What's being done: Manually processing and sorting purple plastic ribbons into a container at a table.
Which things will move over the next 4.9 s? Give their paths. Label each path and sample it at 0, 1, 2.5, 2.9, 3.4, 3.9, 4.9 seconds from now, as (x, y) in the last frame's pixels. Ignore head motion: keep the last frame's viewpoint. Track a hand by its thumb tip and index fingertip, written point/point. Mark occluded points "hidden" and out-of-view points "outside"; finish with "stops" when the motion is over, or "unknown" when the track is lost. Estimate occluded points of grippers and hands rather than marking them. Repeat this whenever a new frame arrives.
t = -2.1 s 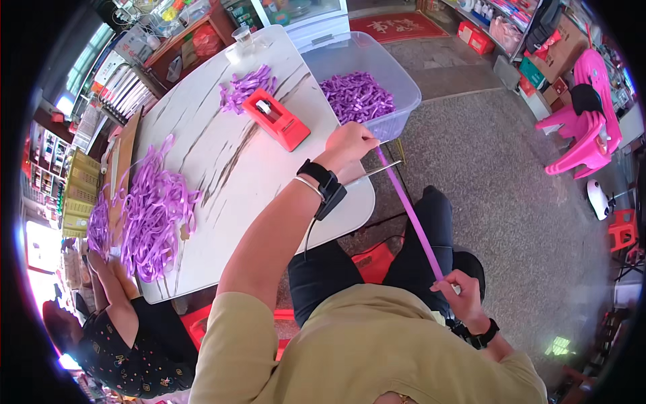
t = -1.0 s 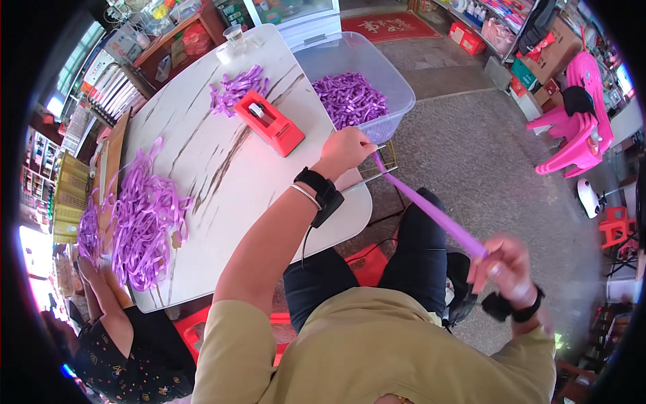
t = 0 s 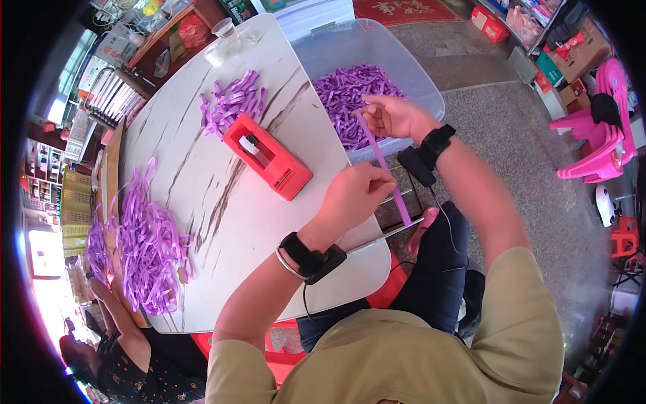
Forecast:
purple ribbon loop: (384, 167) (408, 233) (400, 205) (400, 204) (404, 209) (402, 208) (402, 214)
left hand: (389, 185)/(388, 180) (391, 189)/(383, 185) (393, 189)/(389, 187) (392, 190)/(386, 186) (398, 197)/(389, 192) (385, 220)/(411, 240) (402, 241)/(411, 236)
right hand: (363, 97)/(358, 111) (427, 270)/(420, 275) (401, 191)/(394, 192) (405, 222)/(402, 223) (407, 216)/(404, 221) (410, 220)/(405, 226) (268, 151)/(282, 155)

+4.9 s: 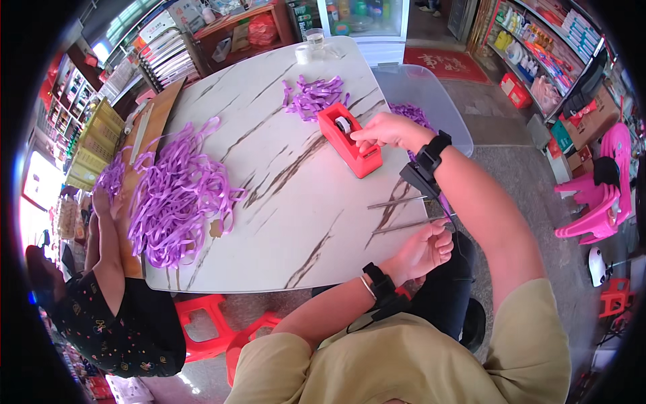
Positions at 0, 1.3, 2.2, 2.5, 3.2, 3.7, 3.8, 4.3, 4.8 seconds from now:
right hand: (353, 137)/(359, 146) (429, 163)/(433, 169) (445, 209)/(455, 204) (447, 206)/(465, 197) (424, 212)/(412, 208) (446, 204)/(445, 208) (445, 201)/(446, 208) (452, 198)/(443, 208) (451, 196)/(450, 202)

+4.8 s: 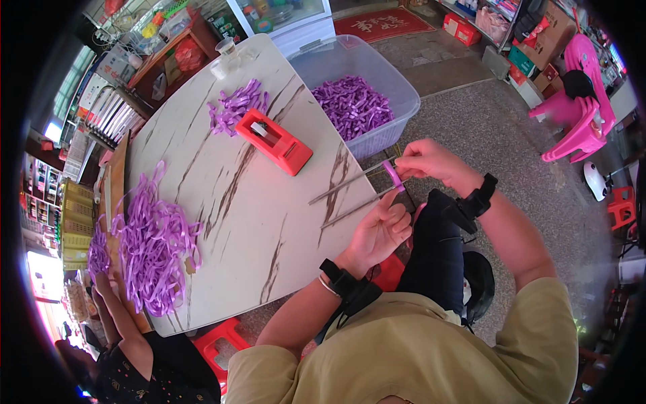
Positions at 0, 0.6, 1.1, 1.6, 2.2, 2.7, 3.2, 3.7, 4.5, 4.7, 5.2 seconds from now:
purple ribbon loop: (394, 176) (394, 175) (393, 179) (393, 182) (392, 177) (393, 177) (393, 182) (393, 179) (442, 190) (380, 201) hidden
left hand: (390, 212)/(405, 188) (391, 213)/(403, 187) (391, 216)/(401, 186) (390, 217)/(403, 189) (390, 215)/(401, 188) (389, 215)/(400, 187) (390, 218)/(402, 189) (383, 209)/(407, 193) (402, 201)/(413, 179) (383, 201)/(390, 191) (204, 98)/(209, 100)
right hand: (398, 161)/(401, 167) (404, 162)/(407, 166) (403, 171)/(399, 179) (383, 186)/(380, 193) (402, 158)/(405, 171) (394, 172)/(401, 177) (388, 175)/(377, 187) (389, 166)/(379, 175) (442, 190)/(429, 151) (390, 208)/(373, 153) (349, 218)/(342, 207)

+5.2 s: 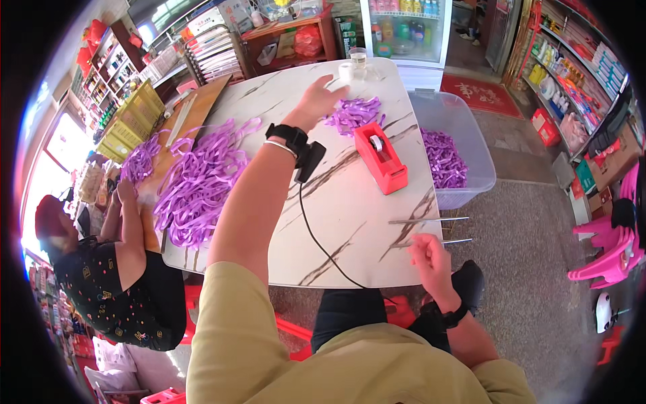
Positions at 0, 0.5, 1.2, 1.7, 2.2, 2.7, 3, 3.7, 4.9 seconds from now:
purple ribbon loop: hidden hidden hidden hidden (293, 135) (402, 207) (475, 227) (499, 261) (501, 237)
tangled bunch of purple ribbons: hidden (246, 189) (262, 165) (279, 177) (298, 182) stops
left hand: (345, 91)/(345, 94) (269, 192)/(262, 186) (251, 115)/(252, 121) (320, 186)/(317, 185) (289, 100)/(302, 104) (453, 132)/(459, 152) (459, 189)/(469, 215) (483, 262)/(478, 265) (418, 188)/(410, 206)
right hand: (415, 250)/(414, 239) (415, 253)/(414, 251) (414, 253)/(414, 251) (410, 254)/(410, 252) (444, 220)/(439, 214) (480, 169)/(451, 176) (523, 201)/(512, 212) (548, 250)/(532, 260) (568, 241)/(560, 254)

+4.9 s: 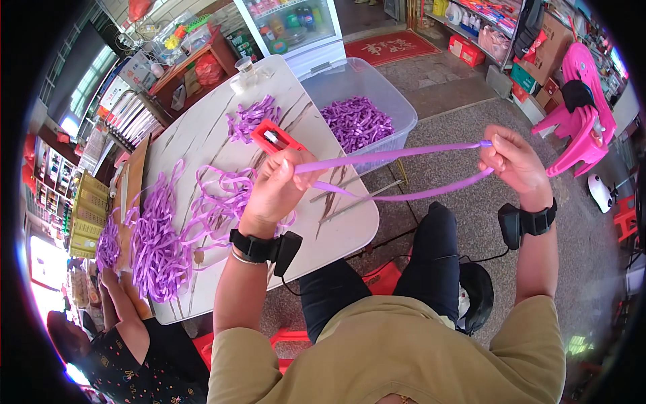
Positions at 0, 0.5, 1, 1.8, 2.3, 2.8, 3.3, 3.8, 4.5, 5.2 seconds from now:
purple ribbon loop: (399, 165) (399, 162) (414, 159) (418, 205) (423, 181) (404, 166) (393, 189) (398, 174) (398, 188) (416, 217)
left hand: (283, 161)/(292, 180) (289, 166)/(295, 182) (311, 180)/(318, 190) (409, 164)/(419, 166) (422, 144)/(427, 152) (383, 78)/(388, 88) (335, 192)/(327, 200) (327, 200)/(331, 204) (348, 204)/(349, 198) (386, 205)/(389, 218)
right hand: (495, 134)/(494, 152) (498, 133)/(497, 149) (511, 114)/(506, 127) (443, 192)/(439, 190) (424, 181)/(413, 183) (415, 226)/(411, 226) (449, 190)/(450, 174) (453, 169)/(461, 141) (419, 191)/(437, 143) (410, 203)/(419, 199)

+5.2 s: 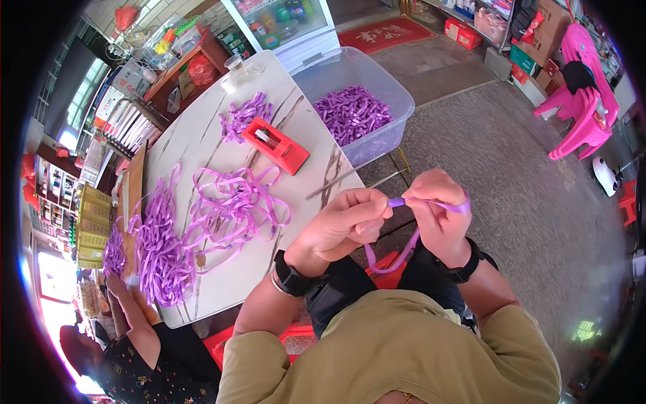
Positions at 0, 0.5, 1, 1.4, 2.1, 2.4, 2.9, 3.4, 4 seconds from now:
purple ribbon loop: (412, 214) (420, 205) (409, 202) (411, 201) (431, 179) (385, 160) (382, 181) (393, 200) (410, 222)
left hand: (380, 203)/(384, 217) (394, 192)/(398, 206) (404, 182)/(405, 195) (400, 180)/(400, 190) (367, 140)/(369, 139) (369, 143)/(368, 145) (374, 161)/(370, 159) stops
right hand: (406, 199)/(415, 195) (434, 198)/(418, 179) (430, 194)/(421, 180) (428, 188)/(424, 180) (431, 147)/(426, 154) (392, 163)/(387, 167) (386, 172)/(380, 175) (419, 236)/(413, 237) (441, 289)/(444, 287)

